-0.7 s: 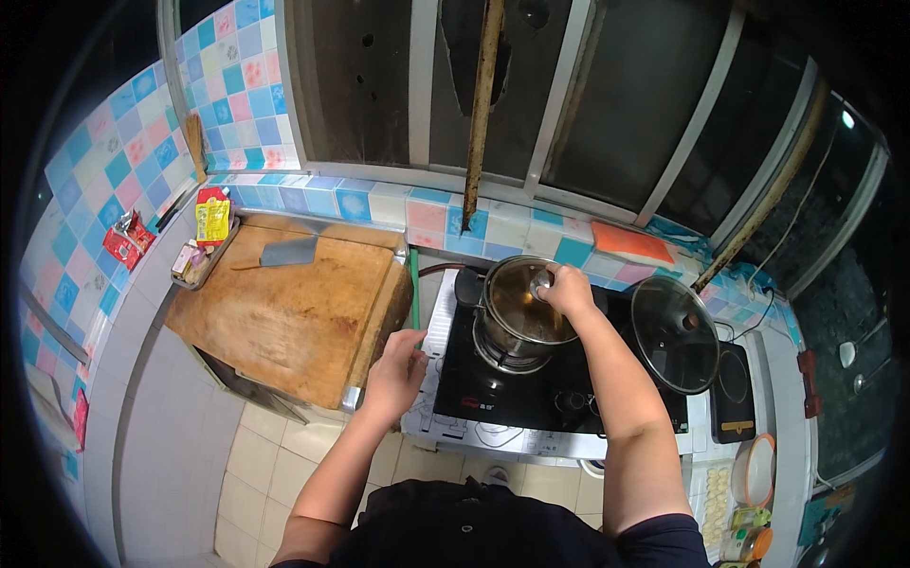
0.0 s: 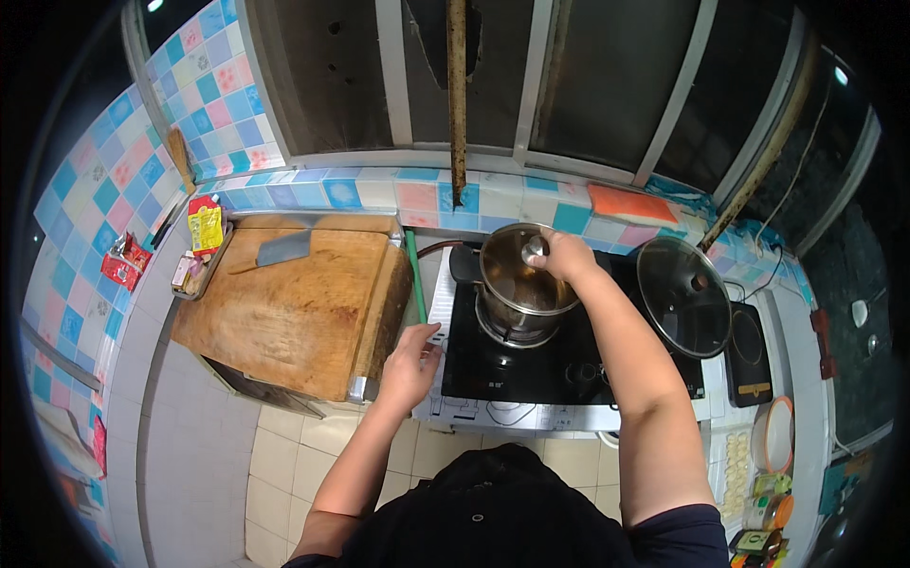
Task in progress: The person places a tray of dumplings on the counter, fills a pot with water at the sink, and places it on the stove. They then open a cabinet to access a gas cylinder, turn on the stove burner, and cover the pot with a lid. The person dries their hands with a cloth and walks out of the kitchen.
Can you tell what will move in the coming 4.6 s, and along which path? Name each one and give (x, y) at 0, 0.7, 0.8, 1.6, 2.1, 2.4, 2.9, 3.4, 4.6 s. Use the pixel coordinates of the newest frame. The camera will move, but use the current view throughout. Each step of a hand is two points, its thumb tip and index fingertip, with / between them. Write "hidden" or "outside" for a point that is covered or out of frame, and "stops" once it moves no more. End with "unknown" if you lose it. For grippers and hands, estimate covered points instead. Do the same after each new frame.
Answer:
left hand: (437, 351)/(437, 328) (508, 423)/(509, 428) (519, 438)/(519, 443) (644, 504)/(644, 502) (674, 476)/(674, 478) (683, 470)/(679, 476) outside outside outside
right hand: (535, 257)/(547, 228) (614, 499)/(632, 483) (619, 515)/(636, 502) outside outside outside outside/(718, 567) outside unknown

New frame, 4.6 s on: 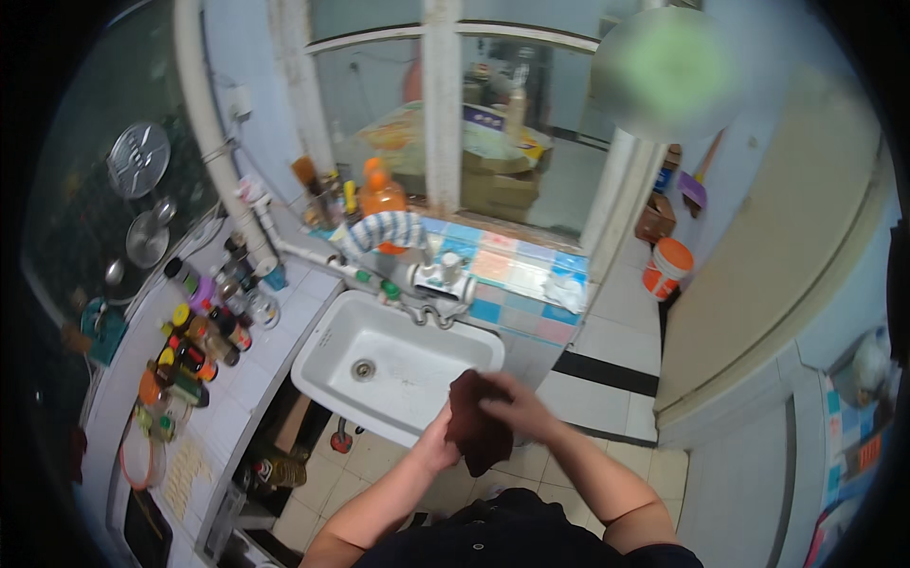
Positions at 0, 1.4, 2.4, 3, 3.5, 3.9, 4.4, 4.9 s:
dark brown cloth: (479, 420) (704, 277) (669, 201) (632, 156) (635, 146) (624, 135) (611, 113) (609, 110)
left hand: (455, 395)/(480, 391) (689, 256)/(689, 267) (664, 180)/(670, 183) (629, 155)/(636, 154) (631, 133)/(636, 134) (617, 129)/(622, 132) (611, 112)/(615, 113) (605, 103)/(609, 105)
right hand: (484, 403)/(479, 378) (722, 262)/(716, 261) (674, 190)/(667, 190) (633, 145)/(634, 142) (640, 136)/(631, 139) (628, 127)/(626, 129) (610, 106)/(611, 107) (613, 106)/(608, 107)

